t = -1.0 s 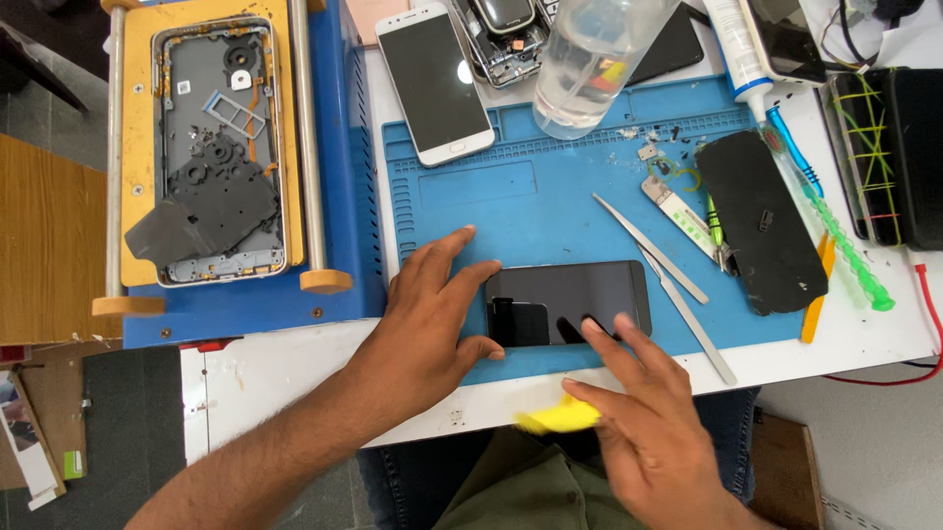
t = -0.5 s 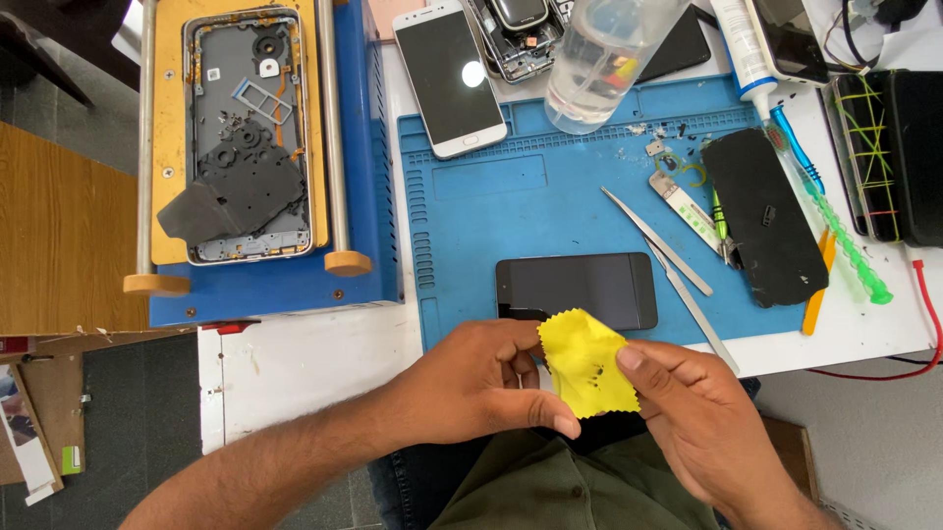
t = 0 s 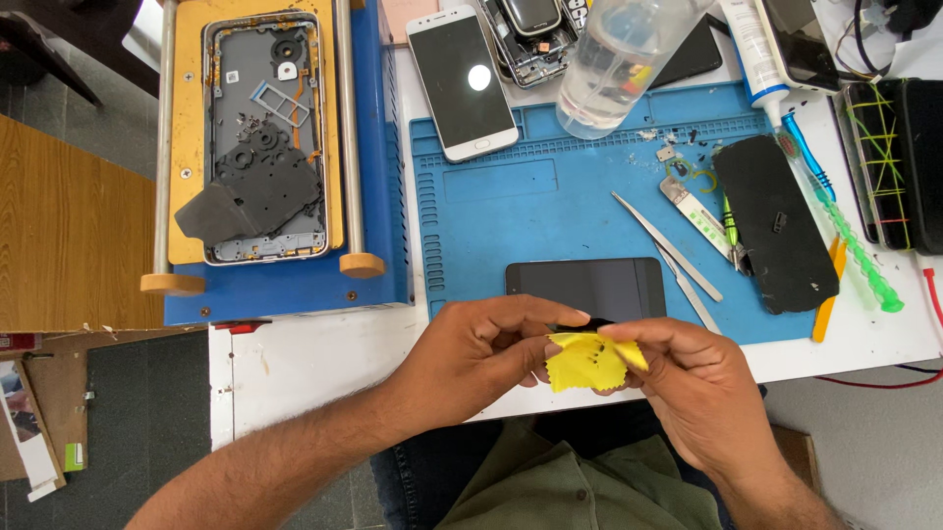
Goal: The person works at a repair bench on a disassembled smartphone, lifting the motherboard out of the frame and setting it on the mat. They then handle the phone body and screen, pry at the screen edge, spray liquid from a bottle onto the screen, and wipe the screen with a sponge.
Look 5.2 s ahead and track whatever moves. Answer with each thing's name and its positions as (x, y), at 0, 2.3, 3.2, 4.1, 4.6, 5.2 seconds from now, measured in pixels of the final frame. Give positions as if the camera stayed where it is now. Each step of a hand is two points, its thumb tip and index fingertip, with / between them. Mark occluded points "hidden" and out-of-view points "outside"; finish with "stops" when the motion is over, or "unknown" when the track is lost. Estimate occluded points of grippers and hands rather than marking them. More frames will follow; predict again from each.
yellow cleaning cloth: (591, 362) hidden (620, 288) (535, 280) (522, 278) (583, 266)
left hand: (555, 348)/(576, 331) (546, 373)/(510, 238) (521, 353)/(499, 259) (507, 334)/(503, 254) (506, 332)/(489, 209) (526, 349)/(510, 252)
right hand: (636, 348)/(610, 336) outside (620, 371)/(627, 288) (514, 418)/(531, 283) (501, 433)/(520, 296) (535, 389)/(590, 255)

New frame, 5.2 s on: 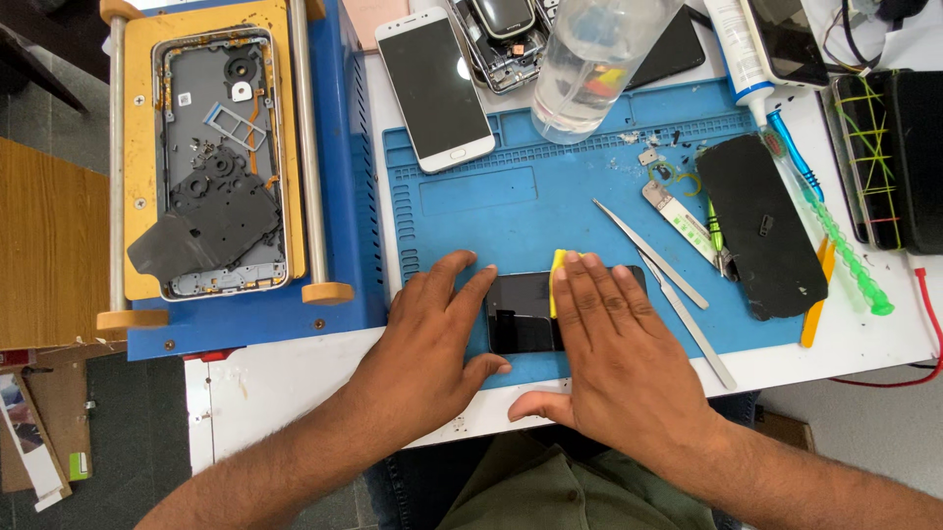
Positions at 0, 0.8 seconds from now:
yellow cleaning cloth: (560, 283) (639, 315)
right hand: (513, 412)/(567, 270) (622, 370)/(641, 315)

